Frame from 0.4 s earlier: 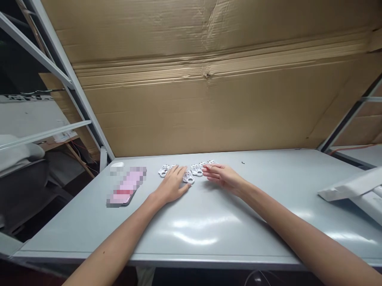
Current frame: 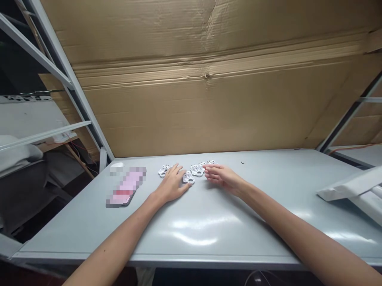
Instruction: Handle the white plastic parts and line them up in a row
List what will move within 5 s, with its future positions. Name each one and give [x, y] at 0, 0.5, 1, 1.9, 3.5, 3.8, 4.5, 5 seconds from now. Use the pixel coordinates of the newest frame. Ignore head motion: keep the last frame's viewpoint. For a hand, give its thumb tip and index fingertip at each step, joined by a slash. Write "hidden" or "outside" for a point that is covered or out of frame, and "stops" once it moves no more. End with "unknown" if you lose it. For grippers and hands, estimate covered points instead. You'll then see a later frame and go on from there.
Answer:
white plastic ring part: [189, 177] [193, 183] [194, 184] [195, 185] [184, 169] stops
white plastic ring part: [197, 170] [197, 170] [197, 170] [197, 170] [197, 171] [194, 182] stops
left hand: [191, 184]/[188, 174] [195, 191]/[193, 181] [196, 192]/[194, 179] [198, 193]/[198, 182] [191, 186]/[192, 175] [193, 189]/[194, 178] stops
right hand: [204, 169]/[202, 168] [205, 166]/[204, 167] [201, 178]/[197, 181] [202, 186]/[194, 187] [201, 185]/[197, 184] [200, 189]/[196, 192] [228, 171]/[228, 176] [232, 171]/[227, 173]

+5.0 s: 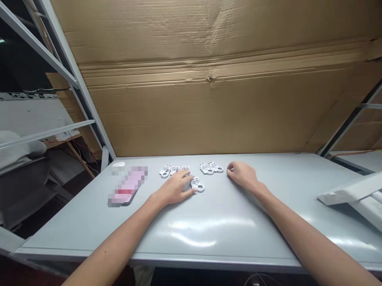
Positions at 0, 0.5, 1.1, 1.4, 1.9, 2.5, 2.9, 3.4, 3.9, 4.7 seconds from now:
left hand: [195, 190]/[196, 180] [194, 190]/[195, 180] [195, 191]/[196, 180] [195, 191]/[196, 180] [195, 189]/[195, 181] [197, 193]/[198, 179] [198, 192]/[198, 179] [197, 192]/[198, 180] [198, 193]/[197, 181] [201, 195]/[199, 195]
right hand: [233, 173]/[228, 175] [214, 163]/[211, 162] [205, 169]/[202, 173] [204, 170]/[203, 177] [205, 171]/[205, 174] [200, 180]/[199, 183] [200, 180]/[198, 185] [201, 183]/[196, 187] [203, 187]/[197, 190] [216, 175]/[207, 175]

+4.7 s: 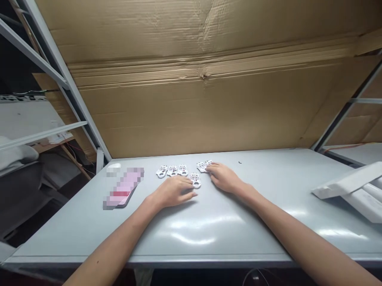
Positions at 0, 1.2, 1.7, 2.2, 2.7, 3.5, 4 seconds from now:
white plastic ring part: [195, 181] [193, 170] stops
white plastic ring part: [202, 167] [207, 176] [195, 186] stops
left hand: [198, 195]/[196, 194] [194, 188]/[194, 175] [193, 187]/[192, 177] [195, 193]/[194, 180] stops
right hand: [213, 174]/[204, 174] [211, 183]/[203, 175] [206, 174]/[201, 173] [231, 171]/[228, 172] [215, 163]/[212, 165] [199, 170]/[198, 172] [199, 175]/[197, 176]

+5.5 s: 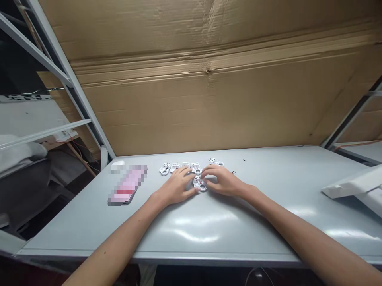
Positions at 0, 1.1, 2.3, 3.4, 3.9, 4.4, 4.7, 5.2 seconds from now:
white plastic ring part: [200, 184] [208, 170] [206, 166] stops
white plastic ring part: [215, 163] [215, 163] [215, 163] [217, 166] [219, 167] [197, 182] [199, 184] [199, 184]
right hand: [207, 181]/[200, 181] [212, 174]/[207, 171] [208, 179]/[201, 177] [221, 169]/[221, 174] [219, 169]/[215, 166] [199, 189]/[196, 181] [219, 167]/[220, 171] [231, 174]/[230, 177]

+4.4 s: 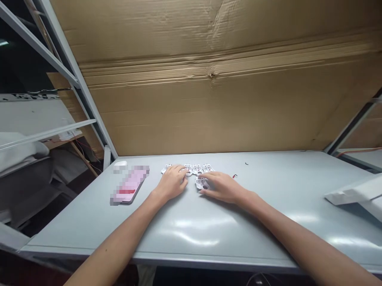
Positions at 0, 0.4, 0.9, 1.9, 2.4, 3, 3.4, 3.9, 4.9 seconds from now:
white plastic ring part: [202, 184] [202, 186] [202, 186] [202, 185] [203, 186] [203, 186] [203, 186] [202, 185] [219, 167]
left hand: [184, 178]/[190, 175] [193, 182]/[196, 178] [193, 181]/[194, 177] [195, 183]/[195, 178] [202, 192]/[202, 182] [201, 192]/[200, 182] [201, 192]/[200, 182] [199, 193]/[201, 180] [188, 182]/[180, 168]
right hand: [201, 191]/[198, 182] [222, 170]/[222, 173] [233, 177]/[232, 179] [206, 174]/[202, 173] [207, 179]/[203, 182] [207, 185]/[202, 191] [208, 185]/[202, 192] [205, 188]/[196, 179] [224, 172]/[215, 162]

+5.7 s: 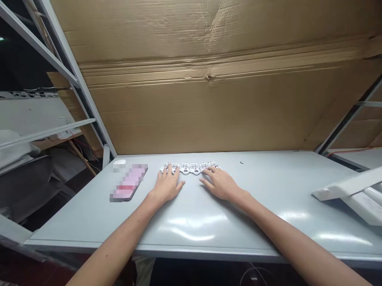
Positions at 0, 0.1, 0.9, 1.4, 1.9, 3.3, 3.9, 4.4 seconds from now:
left hand: [183, 181]/[178, 168] [183, 181]/[178, 168] [183, 180]/[184, 168] [187, 181]/[185, 169] [189, 179]/[187, 169] [194, 186]/[195, 185] stops
right hand: [201, 179]/[201, 175] [201, 180]/[201, 175] [198, 183]/[196, 172] [197, 184]/[196, 172] [200, 181]/[199, 172] [199, 188]/[195, 187] stops

